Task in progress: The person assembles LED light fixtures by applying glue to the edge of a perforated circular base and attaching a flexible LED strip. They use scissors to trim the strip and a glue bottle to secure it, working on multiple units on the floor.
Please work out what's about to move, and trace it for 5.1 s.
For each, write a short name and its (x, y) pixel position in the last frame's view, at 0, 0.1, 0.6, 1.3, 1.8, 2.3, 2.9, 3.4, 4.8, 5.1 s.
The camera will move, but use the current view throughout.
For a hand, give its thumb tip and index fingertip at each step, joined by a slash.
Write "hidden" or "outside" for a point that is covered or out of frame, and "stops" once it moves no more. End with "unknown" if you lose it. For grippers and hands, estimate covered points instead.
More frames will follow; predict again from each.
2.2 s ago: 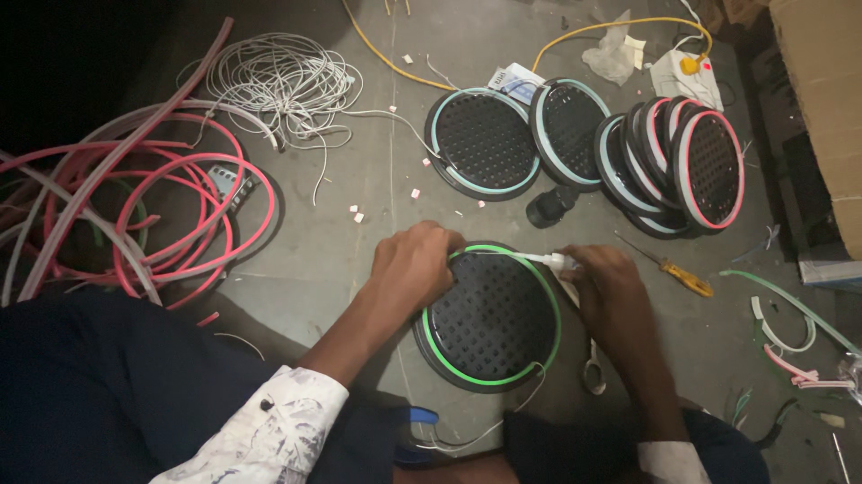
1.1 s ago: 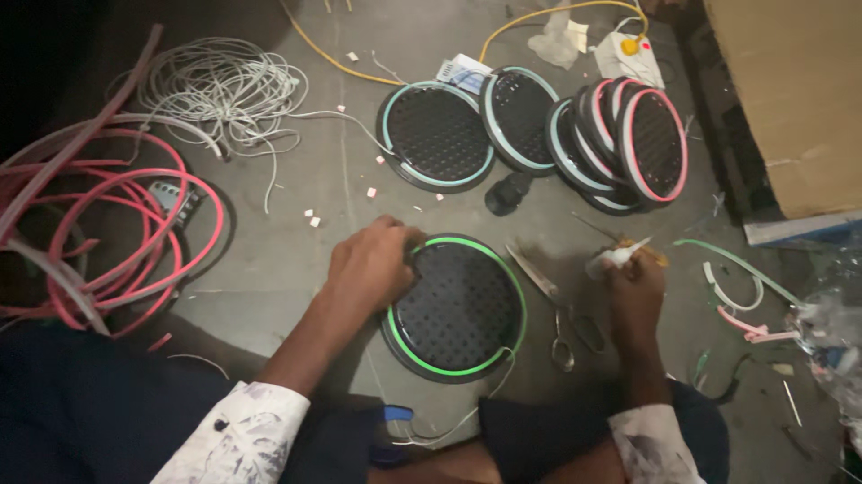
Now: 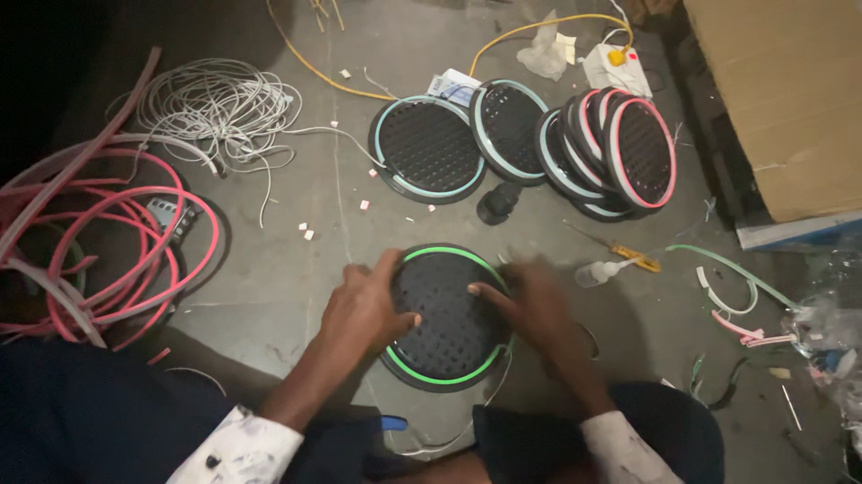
small white glue bottle: (597, 273) (597, 273) (597, 273) (597, 273) (597, 273) (625, 262) (522, 267) (512, 264) (547, 260) (559, 244)
left hand: (419, 321)/(400, 251) (423, 331)/(383, 262) (394, 267)/(408, 253) (397, 282)/(414, 254) (396, 281)/(414, 252) (390, 280)/(414, 260) (389, 273)/(410, 259) (390, 270)/(410, 256) (393, 272)/(411, 257) (401, 276)/(412, 260)
right hand: (474, 292)/(499, 278) (472, 278)/(486, 258) (498, 273)/(486, 256) (500, 276)/(476, 253) (587, 286)/(612, 295) (612, 255)/(614, 248) (528, 281)/(528, 255) (521, 276)/(519, 250) (542, 268)/(545, 252) (556, 252)/(563, 235)

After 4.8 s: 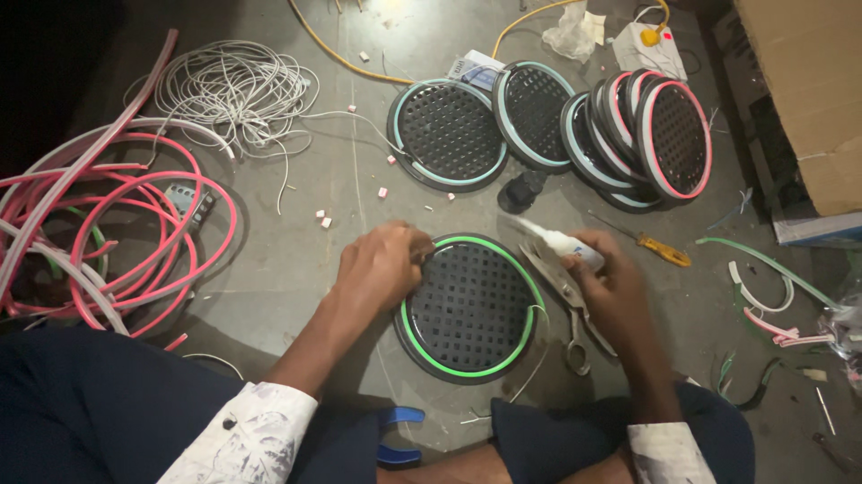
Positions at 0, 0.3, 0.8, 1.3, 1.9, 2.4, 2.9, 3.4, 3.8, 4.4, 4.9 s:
small white glue bottle: (574, 250) (587, 233) (608, 255) stops
left hand: (411, 260)/(430, 245) (420, 263)/(431, 248) (433, 261)/(431, 241) (439, 282)/(427, 237) (431, 308)/(389, 261) (403, 264)/(402, 256) (409, 261)/(424, 246) (419, 258)/(423, 238) (400, 281)/(387, 268) (426, 242)/(431, 232) (427, 239)/(432, 232)
right hand: (565, 259)/(569, 242) (582, 242)/(589, 224) (594, 260)/(612, 249) (535, 265)/(548, 261) (481, 271)/(496, 246) (505, 253)/(494, 238) (538, 254)/(519, 234) (516, 296)/(538, 315) (514, 273)/(513, 254) (501, 247)/(500, 235) (496, 241)/(498, 235)

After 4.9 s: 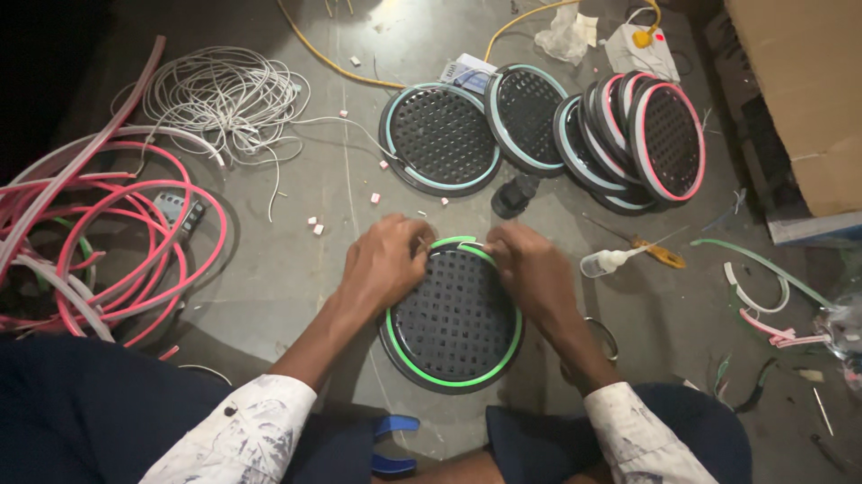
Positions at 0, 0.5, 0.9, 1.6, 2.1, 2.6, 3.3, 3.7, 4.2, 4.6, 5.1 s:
left hand: (423, 246)/(427, 240) (426, 245)/(429, 240) (427, 246)/(430, 240) (408, 269)/(414, 251) (414, 255)/(437, 243) (408, 248)/(430, 239) (390, 261)/(427, 243) (393, 267)/(424, 243) (402, 264)/(425, 244) (448, 244)/(446, 234) (456, 246)/(451, 236)
right hand: (492, 248)/(494, 242) (481, 248)/(480, 240) (478, 253)/(479, 244) (478, 249)/(480, 245) (480, 248)/(477, 244) (480, 247)/(475, 243) (478, 249)/(474, 244) (477, 249)/(472, 243) stops

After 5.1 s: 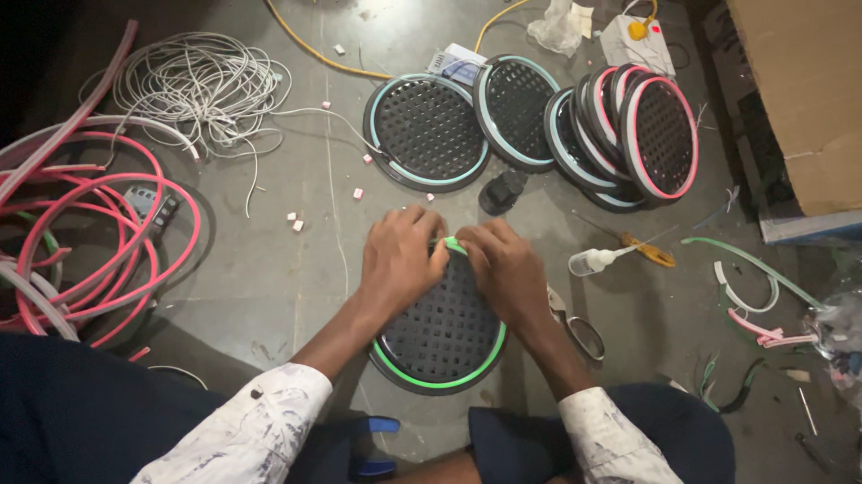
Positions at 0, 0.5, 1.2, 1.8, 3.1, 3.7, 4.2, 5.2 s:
metal scissors: (564, 315) (551, 306) (543, 335) (647, 395) (431, 306) (417, 311) (392, 316) (351, 308)
right hand: (463, 246)/(459, 236) (553, 340)/(576, 321) (549, 372)/(560, 370) (634, 447)/(602, 436) (459, 309)/(478, 343) (456, 315)/(490, 344) (452, 320)/(480, 340) (451, 303)/(480, 326)

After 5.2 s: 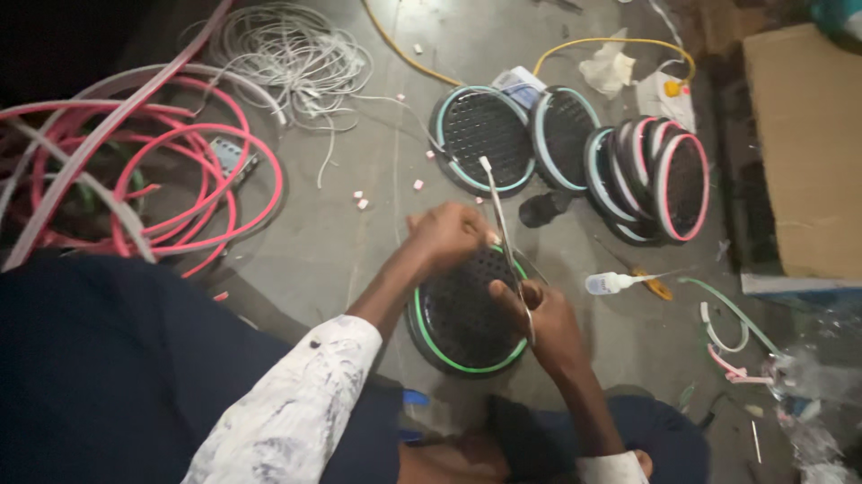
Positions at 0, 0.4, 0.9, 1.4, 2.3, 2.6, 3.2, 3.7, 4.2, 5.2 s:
metal scissors: (513, 265) (555, 302) (597, 324) (600, 294) stops
left hand: (487, 235)/(487, 237) (477, 227)/(481, 225) (452, 230)/(465, 230) (426, 274)/(406, 258) (447, 236)/(458, 229) (445, 241)/(460, 230) (447, 238)/(464, 230) (447, 237)/(463, 228) (447, 237)/(462, 230) (426, 250)/(455, 235)
right hand: (496, 289)/(512, 315) (534, 334)/(576, 357) (580, 349)/(608, 366) (565, 308)/(565, 304) (533, 246)/(532, 236) (516, 256)/(512, 241) (515, 254)/(508, 245) (508, 250)/(508, 239) (507, 251)/(503, 242) (507, 252)/(498, 238)

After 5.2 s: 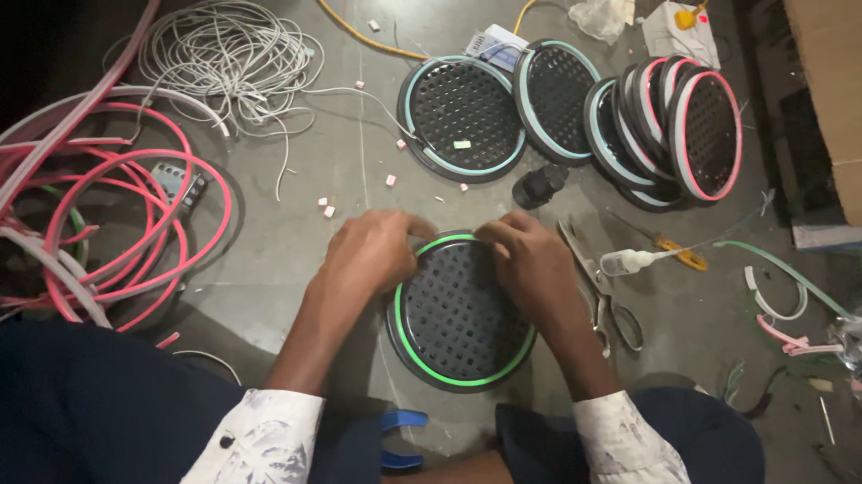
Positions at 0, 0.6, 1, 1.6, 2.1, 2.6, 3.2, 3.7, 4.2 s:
metal scissors: (601, 288) (601, 288) (601, 288) (601, 288) (601, 288) (596, 293) (608, 314) (520, 279) (511, 276)
left hand: (403, 258)/(434, 237) (411, 259)/(430, 233) (409, 254)/(428, 235) (410, 253)/(431, 233) (459, 235)/(454, 219) (478, 229)/(476, 224) (477, 216)/(469, 212) (489, 222)/(484, 216) (490, 229)/(487, 228)
right hand: (494, 249)/(482, 235) (503, 238)/(488, 222) (502, 248)/(494, 231) (491, 243)/(496, 237) (556, 258)/(562, 255) (594, 340)/(617, 321) (593, 366)/(594, 358) (528, 301)/(522, 330) (519, 302)/(513, 323)

